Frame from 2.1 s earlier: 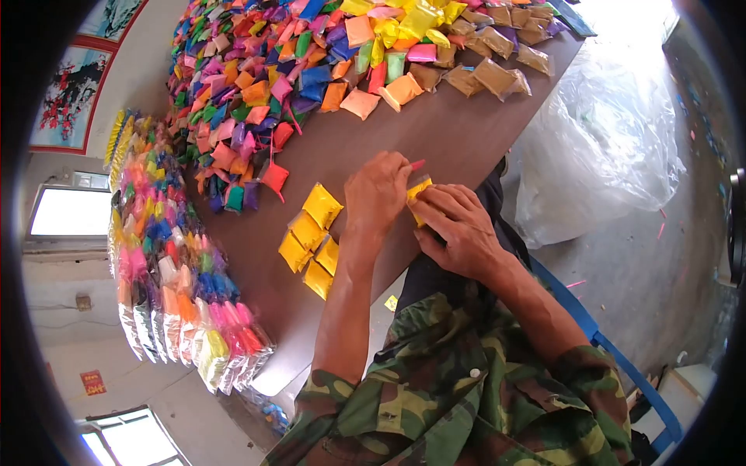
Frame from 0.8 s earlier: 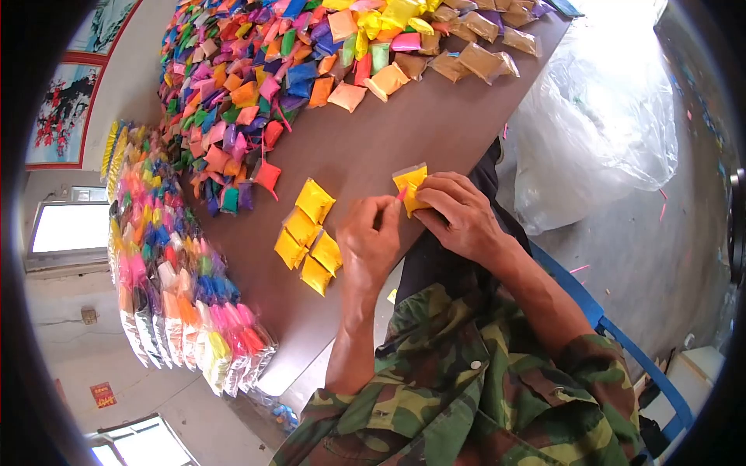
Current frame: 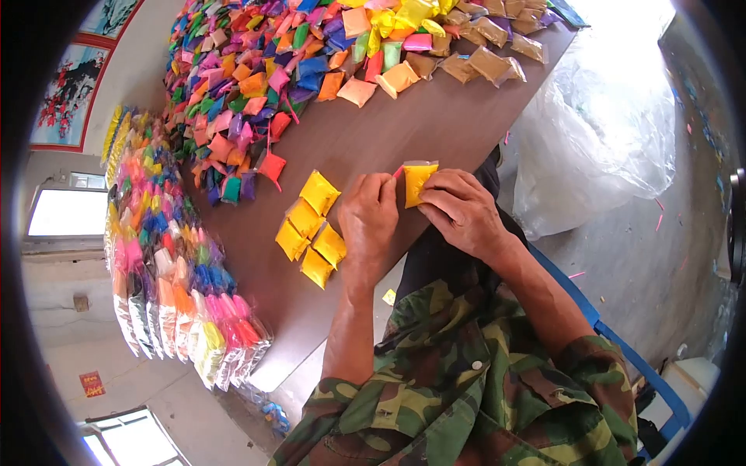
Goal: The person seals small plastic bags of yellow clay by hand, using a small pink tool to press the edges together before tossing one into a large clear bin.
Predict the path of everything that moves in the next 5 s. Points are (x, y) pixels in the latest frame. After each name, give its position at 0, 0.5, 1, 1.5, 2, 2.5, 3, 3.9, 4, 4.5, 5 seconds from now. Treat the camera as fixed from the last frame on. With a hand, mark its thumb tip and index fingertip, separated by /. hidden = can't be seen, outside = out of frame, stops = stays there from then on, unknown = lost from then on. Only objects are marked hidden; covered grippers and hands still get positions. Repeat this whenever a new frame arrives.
golden yellow clay bag: (418, 183) (418, 181) (421, 184) (420, 185) (417, 188) (416, 189) (416, 189) (424, 195) stops
pink plastic clay knife: (395, 177) (401, 161) (422, 157) (413, 145) (412, 195) (404, 182) (396, 189) (382, 209) (384, 206) (380, 211) (379, 215)
left hand: (390, 179)/(385, 178) (396, 162)/(392, 161) (419, 153)/(416, 153) (411, 147)/(407, 145) (406, 197)/(402, 198) (400, 183)/(395, 182) (388, 190)/(383, 190) (397, 190)/(393, 182) (402, 189)/(400, 183) (376, 220)/(374, 226) (403, 194)/(399, 196)
right hand: (426, 210)/(425, 197) (431, 204)/(424, 190) (434, 205)/(424, 190) (430, 208)/(422, 194) (436, 195)/(428, 185) (434, 198)/(427, 186) (437, 196)/(430, 188) (428, 206)/(424, 164) (427, 208)/(421, 165) (430, 205)/(426, 159) (427, 209)/(418, 165)

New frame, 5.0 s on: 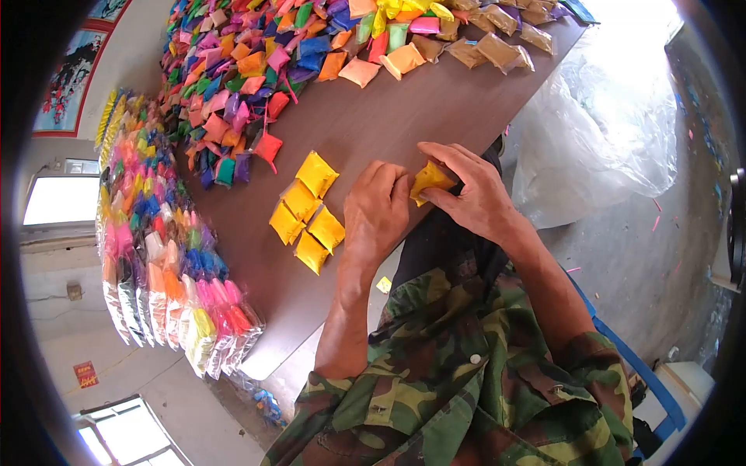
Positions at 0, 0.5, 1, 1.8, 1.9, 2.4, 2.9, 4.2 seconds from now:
golden yellow clay bag: (431, 182) (427, 179) (426, 168) (420, 168) (418, 168) (421, 164) (446, 169) (436, 207)
left hand: (405, 177)/(401, 179) (387, 251)/(382, 254) (384, 289)/(387, 285) (381, 295)/(385, 283) (374, 292)/(377, 282) (403, 239)/(389, 223) (436, 175)/(424, 158) (434, 223)/(424, 214)
right hand: (430, 193)/(423, 147) (430, 190)/(424, 148) (434, 174)/(436, 140) (417, 211)/(412, 171) (417, 208)/(413, 165) (425, 204)/(419, 167) (479, 191)/(485, 172) (444, 207)/(432, 200)

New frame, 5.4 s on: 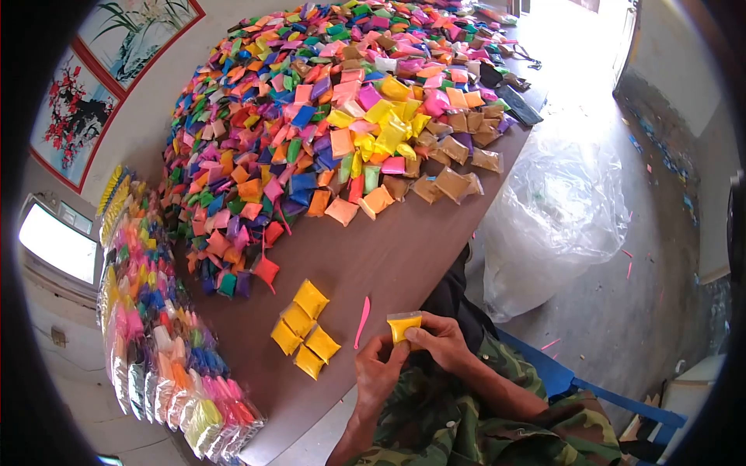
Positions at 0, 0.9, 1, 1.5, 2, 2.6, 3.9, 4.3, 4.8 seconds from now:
golden yellow clay bag: (404, 329) (405, 342) (405, 343) (398, 347) (397, 351) (394, 341) (395, 337) (389, 348) (386, 349)
left hand: (405, 342)/(399, 338) (401, 349)/(397, 347) (402, 348)/(398, 345) (394, 348)/(391, 343) (394, 350)/(389, 344) (396, 352)/(390, 347) (396, 355)/(393, 346) (386, 354)/(380, 345) (388, 358)/(380, 348)
right hand: (410, 330)/(401, 329) (411, 335)/(402, 335) (410, 336)/(402, 337) (404, 343)/(397, 341) (400, 344)/(398, 346) (402, 346)/(396, 339) (404, 344)/(398, 334) (398, 347)/(394, 340) (392, 350)/(388, 340)

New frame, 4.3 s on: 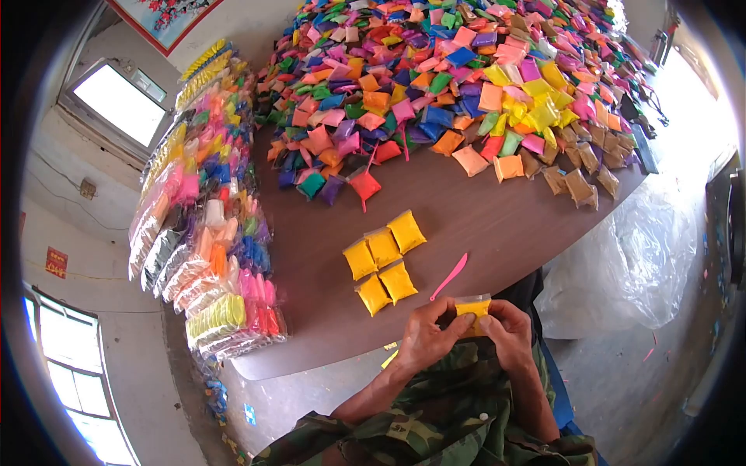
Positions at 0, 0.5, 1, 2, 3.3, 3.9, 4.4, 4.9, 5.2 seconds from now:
golden yellow clay bag: (472, 313) (471, 313) (462, 317) (429, 300) (429, 300) (440, 304) (438, 301) (439, 310) (439, 316)
left hand: (469, 318)/(463, 307) (469, 323)/(462, 310) (461, 318)/(459, 307) (428, 291)/(428, 289) (431, 312)/(425, 302) (441, 318)/(437, 307) (438, 318)/(433, 312) stops
right hand: (482, 317)/(478, 307) (480, 316)/(477, 305) (471, 317)/(467, 309) (433, 297)/(435, 290) (436, 308)/(435, 297) (447, 303)/(443, 295) (444, 307)/(441, 294) (442, 312)/(439, 305) (444, 317)/(441, 311)

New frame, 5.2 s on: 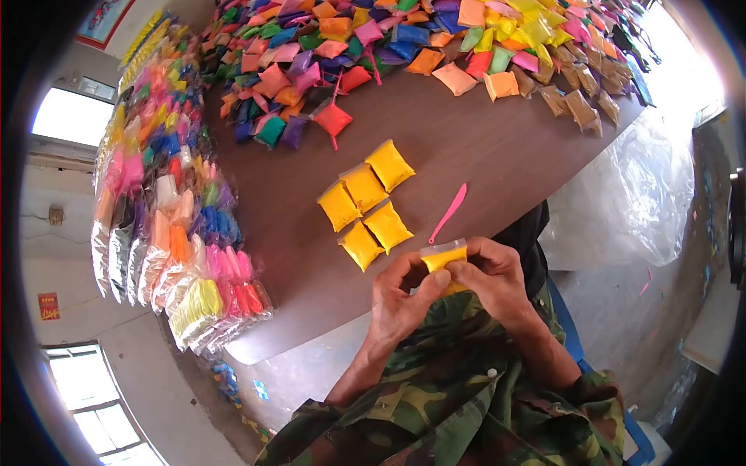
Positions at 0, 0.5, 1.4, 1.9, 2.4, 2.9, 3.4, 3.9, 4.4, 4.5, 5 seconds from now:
golden yellow clay bag: (445, 264) (442, 274) (444, 278) (453, 286) (456, 263) (459, 251) (458, 256) (450, 268) (428, 218) (422, 211) (411, 211)
left hand: (443, 270)/(437, 262) (439, 274)/(436, 270) (441, 273)/(433, 266) (454, 273)/(447, 266) (460, 274)/(452, 264) (462, 281)/(455, 273) (456, 272)/(450, 265) (450, 272)/(444, 264) (373, 259)/(359, 247) (366, 259)/(355, 244) (367, 259)/(359, 245)
right hand: (453, 266)/(447, 259) (451, 269)/(443, 264) (449, 280)/(447, 255) (460, 283)/(457, 274) (477, 268)/(470, 255) (476, 261)/(471, 244) (472, 268)/(467, 251) (464, 272)/(459, 261) (437, 213)/(448, 204) (429, 205)/(443, 201) (416, 198)/(430, 200)

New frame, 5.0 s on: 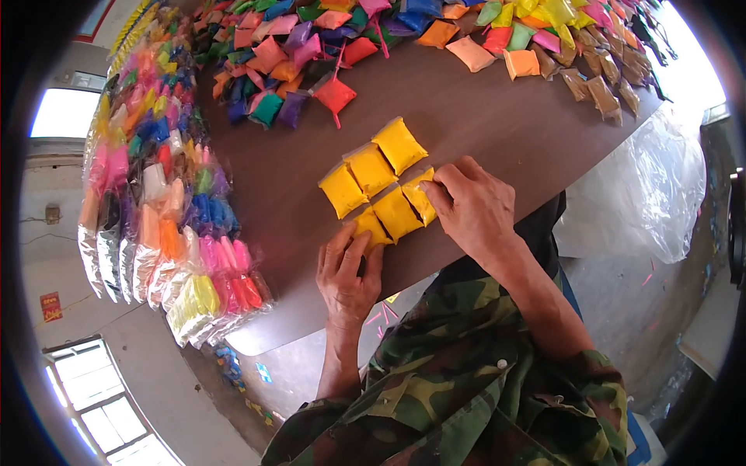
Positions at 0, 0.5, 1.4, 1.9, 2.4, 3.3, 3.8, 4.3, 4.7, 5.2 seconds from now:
lemon yellow clay bag: hidden hidden hidden hidden outside (439, 10) (495, 4) outside stops
left hand: (374, 249)/(366, 234) (367, 247)/(356, 232) (301, 181)/(317, 196) (348, 3)/outside outside outside/(431, 4) outside outside outside outside
right hand: (430, 184)/(445, 187) (499, 155)/(508, 170) (541, 136)/(553, 162) (543, 135)/(549, 154) (542, 132)/(549, 153) (542, 139)/(552, 153) (541, 139)/(552, 154) (543, 138)/(555, 153) (542, 135)/(552, 153) (550, 134)/(554, 148)

